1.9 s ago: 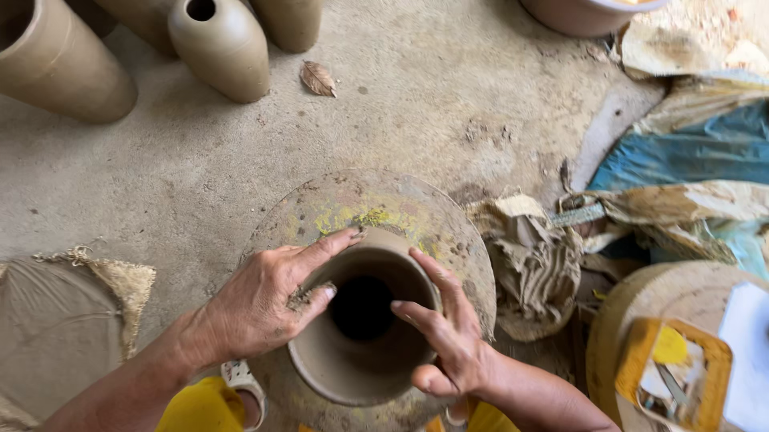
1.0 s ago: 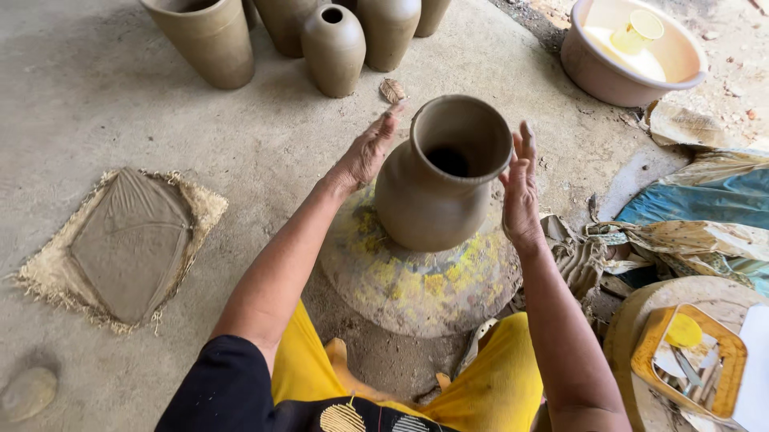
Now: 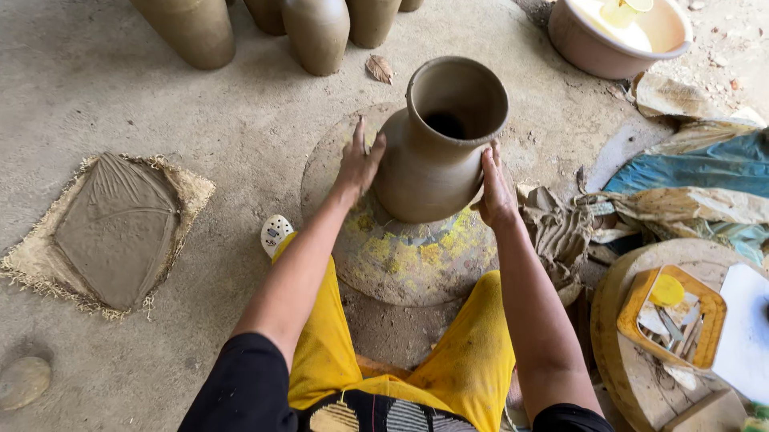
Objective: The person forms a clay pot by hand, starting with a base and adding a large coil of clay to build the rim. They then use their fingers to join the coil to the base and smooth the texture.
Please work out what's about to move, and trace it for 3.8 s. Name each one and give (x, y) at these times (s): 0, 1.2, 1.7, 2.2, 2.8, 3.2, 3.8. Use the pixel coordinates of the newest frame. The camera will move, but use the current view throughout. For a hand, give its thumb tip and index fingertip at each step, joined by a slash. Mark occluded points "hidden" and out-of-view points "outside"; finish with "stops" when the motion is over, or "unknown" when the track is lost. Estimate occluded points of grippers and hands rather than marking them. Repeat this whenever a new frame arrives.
wet clay vase with flared neck: (435, 150) (438, 148) (446, 147) (448, 150) (456, 139) (432, 134) (432, 134)
left hand: (385, 135)/(361, 121) (379, 126)/(381, 116) (378, 112)/(381, 99) (402, 150)/(390, 121) (442, 96)/(434, 64) (473, 253)/(482, 233) (501, 239)/(506, 231)
right hand: (490, 146)/(491, 133) (493, 145)/(505, 134) (513, 148)/(512, 156) (508, 160)/(478, 155) (510, 107)/(505, 90) (538, 243)/(579, 229) (520, 237)/(546, 219)

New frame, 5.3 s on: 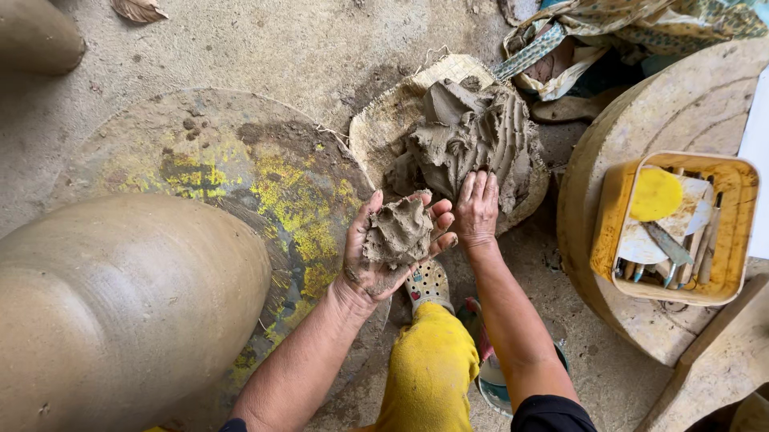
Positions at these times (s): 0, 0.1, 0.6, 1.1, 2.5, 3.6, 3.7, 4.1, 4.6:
hand-sized lump of clay: (398, 232) (394, 231) (386, 232) (435, 254) (398, 215) (390, 285) (386, 301) (372, 370) outside
left hand: (374, 190)/(424, 193) (372, 188)/(423, 191) (361, 194)/(406, 181) (419, 220)/(458, 182) (364, 189)/(407, 182) (357, 265)/(403, 227) (351, 283)/(402, 241) (334, 339)/(386, 315) outside/(320, 407)
right hand: (468, 195)/(475, 172) (469, 197)/(476, 179) (457, 202)/(458, 207) (508, 233)/(463, 243) (588, 218)/(595, 173) (486, 171)/(485, 172) (485, 173)/(494, 179) (658, 264)/(618, 238) outside

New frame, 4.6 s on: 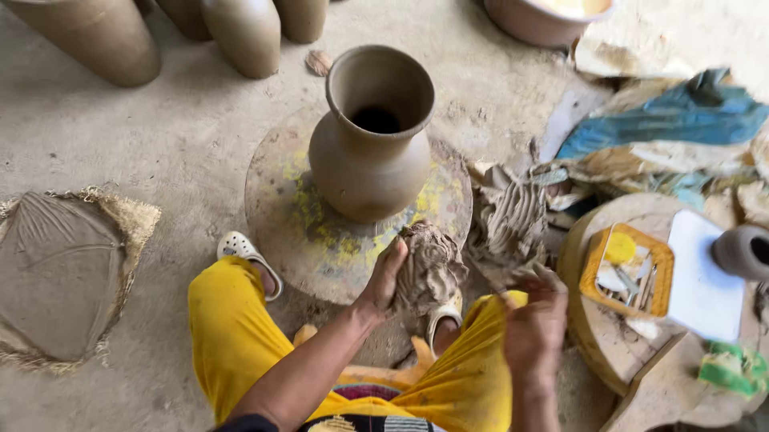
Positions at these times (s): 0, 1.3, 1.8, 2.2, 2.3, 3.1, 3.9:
hand-sized lump of clay: (429, 268) (386, 268) (442, 272) (438, 279) (438, 269) (425, 263) (424, 274)
left hand: (404, 253)/(421, 232) (377, 244)/(402, 235) (400, 252)/(418, 222) (430, 295)/(420, 212) (429, 291)/(414, 214) (399, 221)/(426, 222) (405, 286)/(413, 208)
right hand: (491, 304)/(499, 269) (485, 270)/(487, 239) (436, 305)/(452, 261) (429, 292)/(442, 261) (429, 277)/(429, 258) (446, 265)/(450, 226) (415, 301)/(423, 268)

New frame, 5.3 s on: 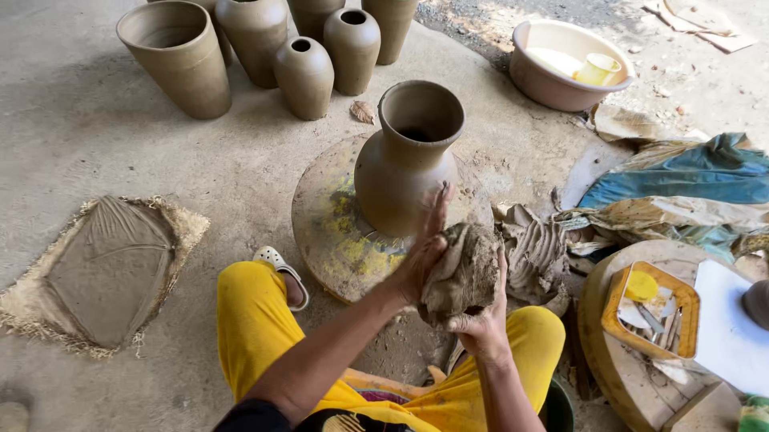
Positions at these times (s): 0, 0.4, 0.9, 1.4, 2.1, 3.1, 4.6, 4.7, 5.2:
hand-sized lump of clay: (463, 272) (437, 265) (399, 234) (422, 238) (418, 263) (421, 241) (450, 206) (446, 207) (466, 204)
left hand: (452, 236)/(441, 177) (454, 270)/(443, 235) (414, 235)/(401, 209) (417, 246)/(404, 180) (425, 251)/(426, 231) (438, 258)/(427, 203) (457, 251)/(430, 179) (461, 267)/(438, 208) (457, 260)/(435, 187)
right hand: (456, 327)/(497, 238) (410, 302)/(446, 250) (388, 302)/(429, 240) (410, 280)/(456, 226) (497, 254)/(434, 233) (406, 304)/(447, 224) (417, 275)/(458, 232) (406, 277)/(453, 227) (423, 278)/(454, 234)

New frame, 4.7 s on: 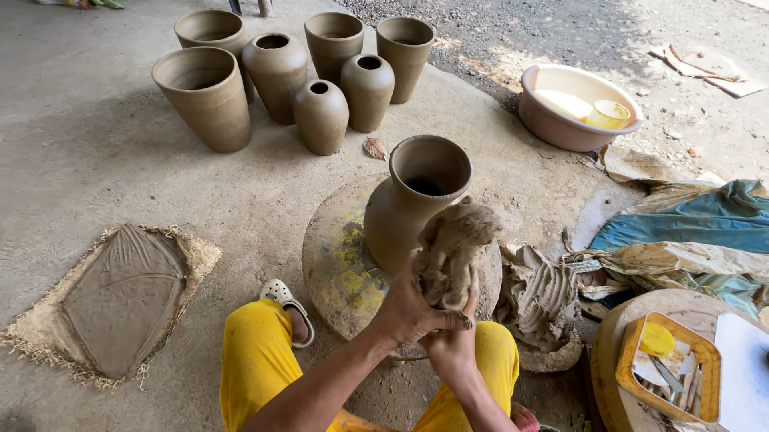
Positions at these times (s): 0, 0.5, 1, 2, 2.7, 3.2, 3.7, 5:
hand-sized lump of clay: (454, 252) (475, 248) (459, 290) (475, 270) (508, 261) (480, 260) (494, 254) (494, 258)
left hand: (470, 320)/(447, 253) (465, 307)/(444, 231) (453, 343)/(435, 308) (463, 355)/(462, 304) (461, 363)/(471, 305) (450, 337)/(478, 258) (433, 347)/(468, 278) (458, 365)/(461, 256)
right hand: (411, 322)/(461, 269) (429, 323)/(462, 276) (490, 294)/(531, 213) (539, 283)/(511, 205) (548, 242)/(544, 194) (492, 246)/(495, 182) (511, 244)/(506, 172) (507, 248)/(517, 194)

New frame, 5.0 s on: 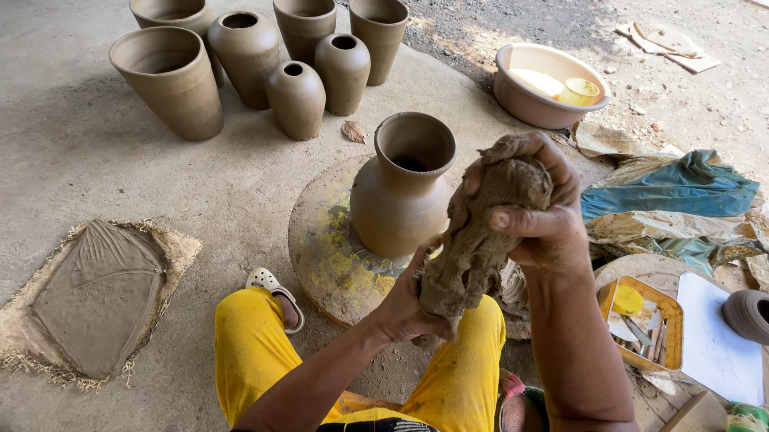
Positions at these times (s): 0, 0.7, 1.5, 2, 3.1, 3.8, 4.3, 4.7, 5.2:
hand-sized lump of clay: (481, 234) (468, 245) (483, 258) (535, 226) (533, 181) (526, 188) (522, 172) (526, 166) (530, 157)
left hand: (450, 340)/(448, 236) (448, 352)/(398, 239) (459, 334)/(460, 226) (437, 330)/(456, 242) (421, 183)/(430, 153) (408, 153)/(374, 115) (420, 185)/(414, 106) (409, 207)/(445, 122) (418, 210)/(452, 129)
right hand: (495, 222)/(503, 169) (447, 223)/(474, 167) (500, 239)/(509, 184) (574, 179)/(595, 147) (639, 174)/(631, 163) (630, 176)/(622, 168) (618, 154)/(613, 151) (615, 140)/(610, 136) (612, 128)/(605, 123)

